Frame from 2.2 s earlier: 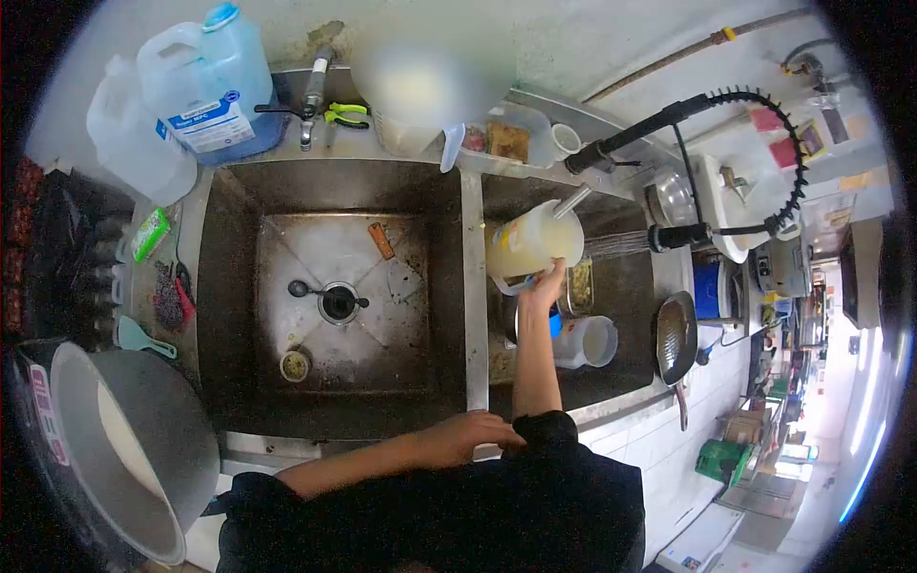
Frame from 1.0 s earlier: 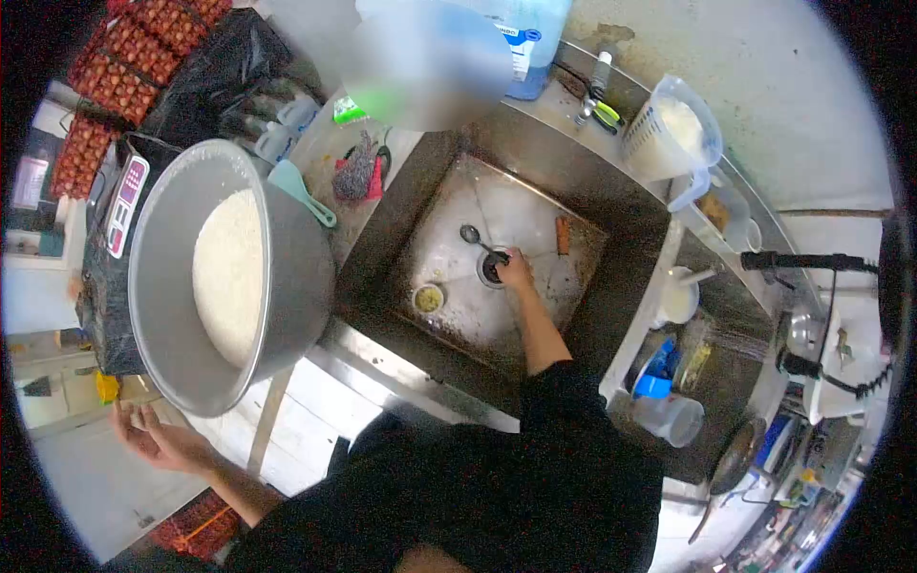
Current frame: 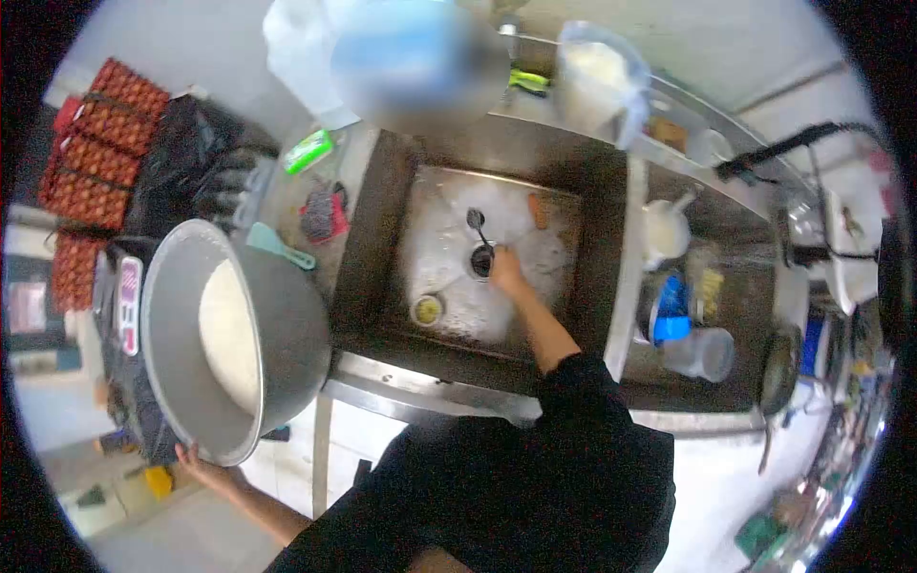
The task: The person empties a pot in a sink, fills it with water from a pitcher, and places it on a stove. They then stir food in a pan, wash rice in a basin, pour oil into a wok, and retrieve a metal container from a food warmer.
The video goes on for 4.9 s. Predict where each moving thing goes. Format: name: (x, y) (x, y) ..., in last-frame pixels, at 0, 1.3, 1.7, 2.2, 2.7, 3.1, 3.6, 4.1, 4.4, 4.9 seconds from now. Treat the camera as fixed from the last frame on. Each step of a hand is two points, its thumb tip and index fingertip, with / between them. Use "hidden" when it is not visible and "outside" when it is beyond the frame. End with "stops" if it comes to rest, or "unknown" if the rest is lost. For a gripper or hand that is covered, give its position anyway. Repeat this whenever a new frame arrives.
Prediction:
black long-handled spoon: (481, 233) (670, 234) (670, 234) (670, 234) (670, 234) (670, 234) (670, 234) (670, 234) (670, 234) hidden
large gray pot of rice: (234, 341) (266, 332) (444, 281) (485, 239) (475, 218) stops
left hand: (191, 446)/(183, 435) (159, 364)/(156, 350) (294, 264)/(296, 246) (412, 207)/(407, 200) (444, 209)/(450, 151) (607, 320)/(655, 316) (555, 570)/outside (509, 522)/(521, 511) (615, 564)/(630, 560) (689, 568)/(694, 565)
right hand: (505, 260)/(503, 253) (357, 288)/(355, 249) (589, 264)/(611, 241) (564, 251)/(579, 238) (509, 147)/(532, 110) (492, 114)/(483, 81) (588, 229)/(581, 189) (639, 568)/(658, 550) (617, 555)/(629, 538) (705, 564)/(713, 553)

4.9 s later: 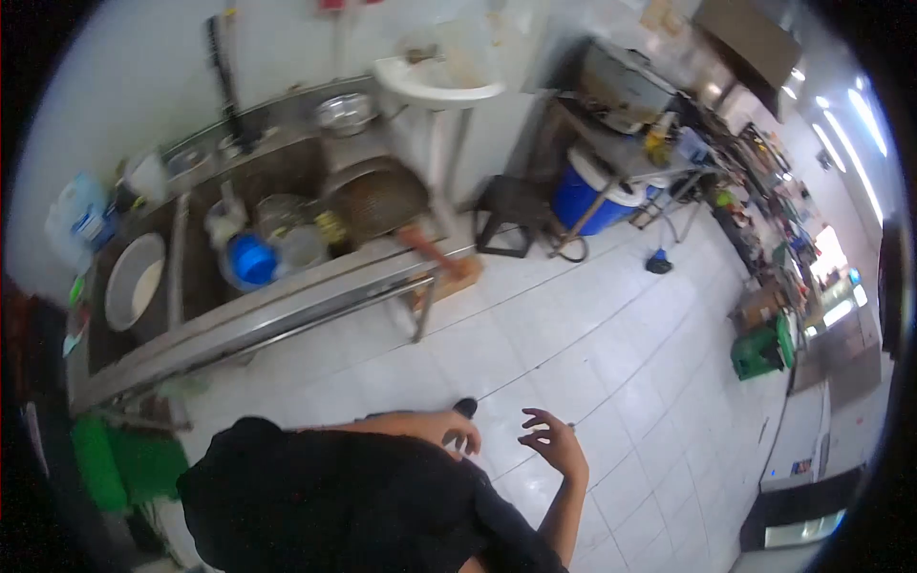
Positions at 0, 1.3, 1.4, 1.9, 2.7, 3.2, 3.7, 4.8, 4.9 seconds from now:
Sovia cooking oil pouch: (659, 138) (659, 138) (659, 138) (656, 127) (662, 124) (704, 131) (724, 126) (703, 115) (706, 117)
left hand: (460, 458)/(475, 450) (676, 181)/(672, 181) (682, 165)/(675, 163) (662, 131)/(655, 127) (666, 123)/(661, 124) (700, 130)/(699, 127) (711, 127)/(706, 122) (699, 138)/(690, 133) (699, 140)/(690, 134)
right hand: (523, 438)/(531, 416) (704, 224)/(699, 224) (709, 217)/(703, 220) (708, 196)/(705, 197) (708, 160)/(703, 159) (719, 132)/(716, 128) (732, 118)/(731, 120) (714, 108)/(712, 111) (716, 109)/(714, 112)

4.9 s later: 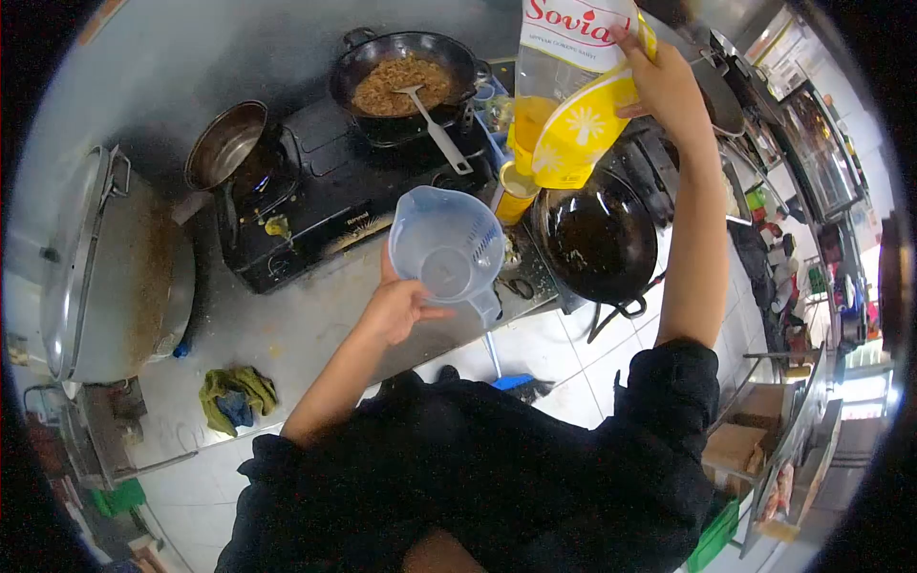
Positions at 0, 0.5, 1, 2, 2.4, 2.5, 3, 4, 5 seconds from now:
Sovia cooking oil pouch: (576, 89) (560, 134) (583, 53) (560, 104) stops
empty clear measuring jug: (447, 246) (323, 304) (310, 323) (308, 319) (308, 314) (308, 314) (309, 310) (151, 437) (140, 456)
left hand: (426, 285)/(405, 239) (309, 360)/(288, 306) (303, 376)/(276, 330) (302, 368)/(276, 329) (304, 363)/(279, 324) (303, 361)/(278, 324) (300, 354)/(277, 331) (156, 471)/(142, 456) (195, 451)/(175, 441)
right hand: (613, 32)/(623, 53) (608, 84)/(601, 84) (617, 17)/(618, 24) (578, 84)/(581, 85) (582, 85)/(579, 97) (580, 89)/(579, 97) (584, 93)/(580, 96) (432, 164)/(457, 123) (541, 506)/(542, 482)

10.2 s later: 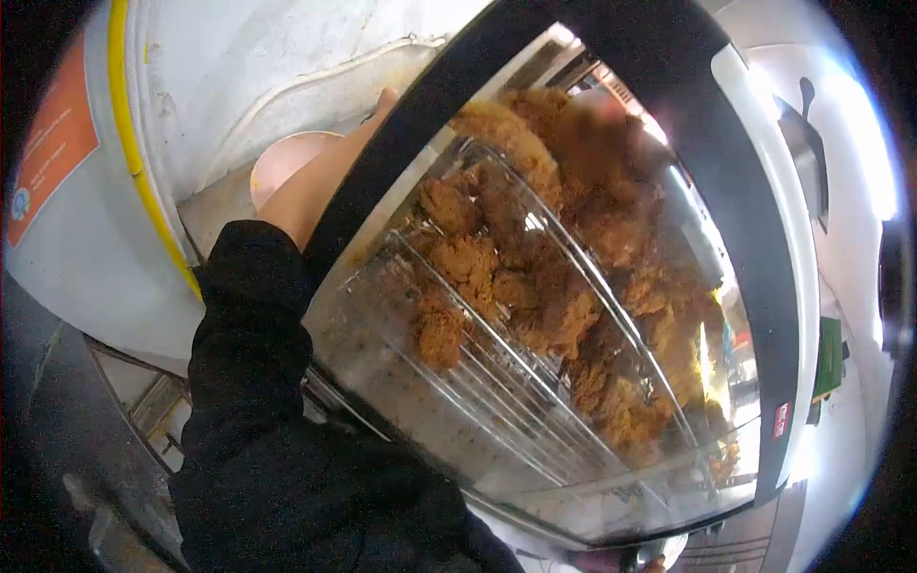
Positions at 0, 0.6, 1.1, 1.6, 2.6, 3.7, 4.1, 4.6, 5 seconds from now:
rectangular steel container: hidden hidden hidden hidden (399, 65) hidden outside hidden hidden
left hand: (400, 95)/(401, 98) (404, 83)/(406, 86) (413, 78)/(413, 81) (406, 72)/(407, 75) (397, 83)/(395, 89) unknown
right hand: outside outside outside outside outside/(651, 559) unknown

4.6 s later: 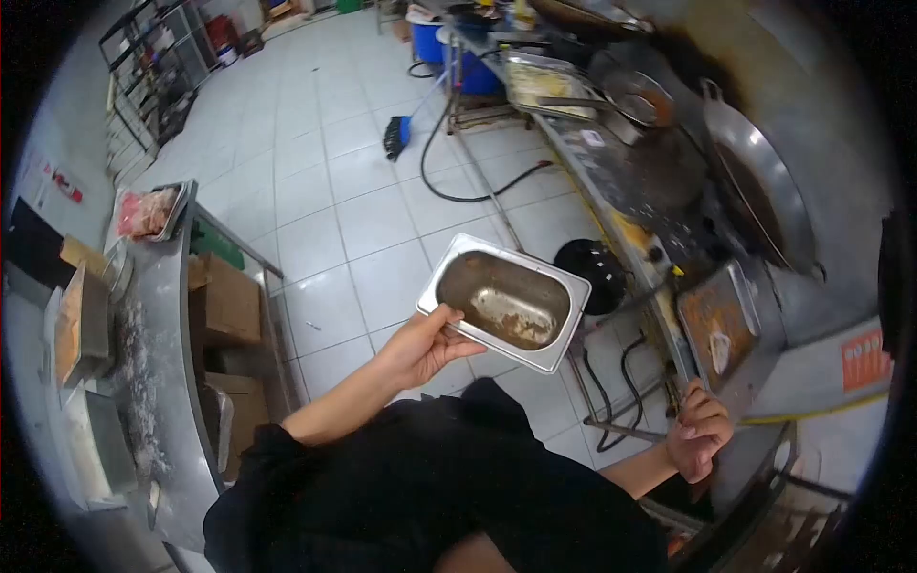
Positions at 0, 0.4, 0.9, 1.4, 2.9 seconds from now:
rectangular steel container: (504, 302) (349, 72) (253, 115) (289, 25) outside
left hand: (457, 313)/(471, 312) (304, 84)/(317, 85) (251, 120)/(250, 124) (280, 30)/(281, 32) outside
right hand: (703, 461)/(692, 443) (541, 103)/(535, 114) (330, 8)/(326, 12) outside outside

